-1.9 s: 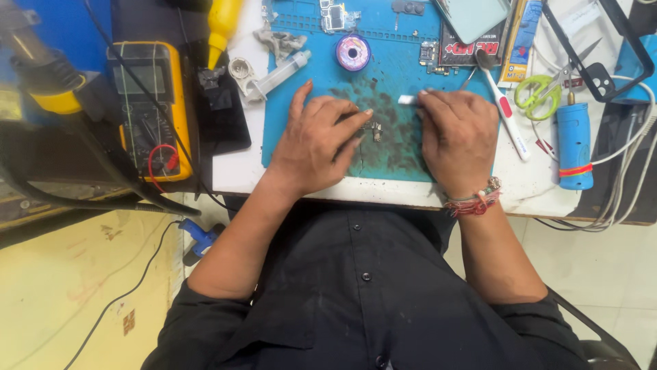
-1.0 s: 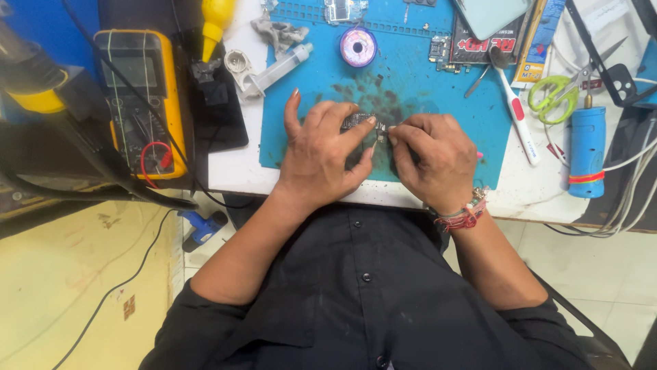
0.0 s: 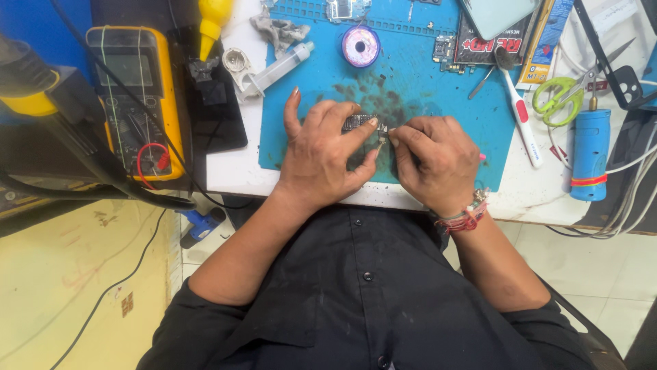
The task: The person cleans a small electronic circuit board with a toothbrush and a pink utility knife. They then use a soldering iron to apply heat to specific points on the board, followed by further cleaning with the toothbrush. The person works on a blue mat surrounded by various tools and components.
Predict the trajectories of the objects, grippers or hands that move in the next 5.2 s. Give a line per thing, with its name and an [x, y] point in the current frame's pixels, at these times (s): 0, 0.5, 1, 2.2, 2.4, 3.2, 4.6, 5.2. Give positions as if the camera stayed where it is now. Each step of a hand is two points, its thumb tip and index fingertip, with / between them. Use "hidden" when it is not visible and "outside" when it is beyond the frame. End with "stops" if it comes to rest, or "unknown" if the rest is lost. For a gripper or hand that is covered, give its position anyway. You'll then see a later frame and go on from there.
left hand: [375, 154]/[373, 124] [375, 153]/[373, 124] [376, 154]/[374, 125] [375, 155]/[373, 125] [375, 155]/[373, 125] [370, 143]/[364, 120] stops

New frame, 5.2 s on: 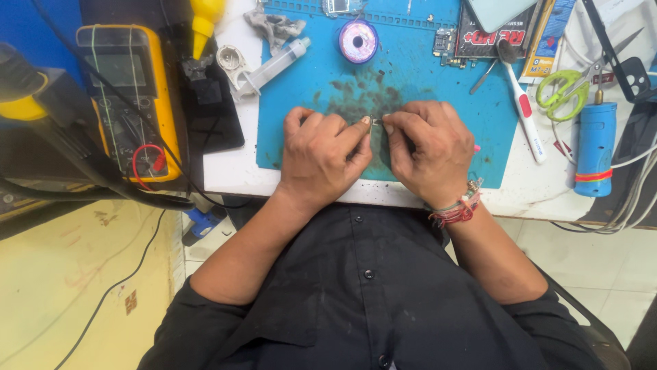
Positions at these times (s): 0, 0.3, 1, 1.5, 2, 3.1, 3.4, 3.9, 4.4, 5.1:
small circuit board: [366, 132] [368, 131] [367, 131] [368, 131] [367, 131] [367, 130] [356, 149] [356, 145] [376, 133] [373, 123]
pink utility knife: [476, 148] [477, 150] [477, 147] [477, 150] [475, 148] [477, 143] [386, 127] [421, 106] [412, 115] [476, 139]
left hand: [369, 137]/[367, 122] [369, 136]/[368, 121] [369, 137]/[368, 121] [368, 136]/[369, 120] [368, 136]/[368, 120] [367, 136]/[366, 119] [372, 146]/[371, 123] [336, 161]/[340, 136] [369, 150]/[339, 101] [374, 145]/[364, 107]
right hand: [391, 124]/[390, 119] [391, 124]/[388, 118] [392, 125]/[389, 119] [390, 123]/[388, 117] [391, 124]/[387, 119] [392, 126]/[390, 122] [399, 134]/[397, 125] [427, 112]/[430, 105] [417, 117]/[421, 110] [390, 116]/[388, 110]

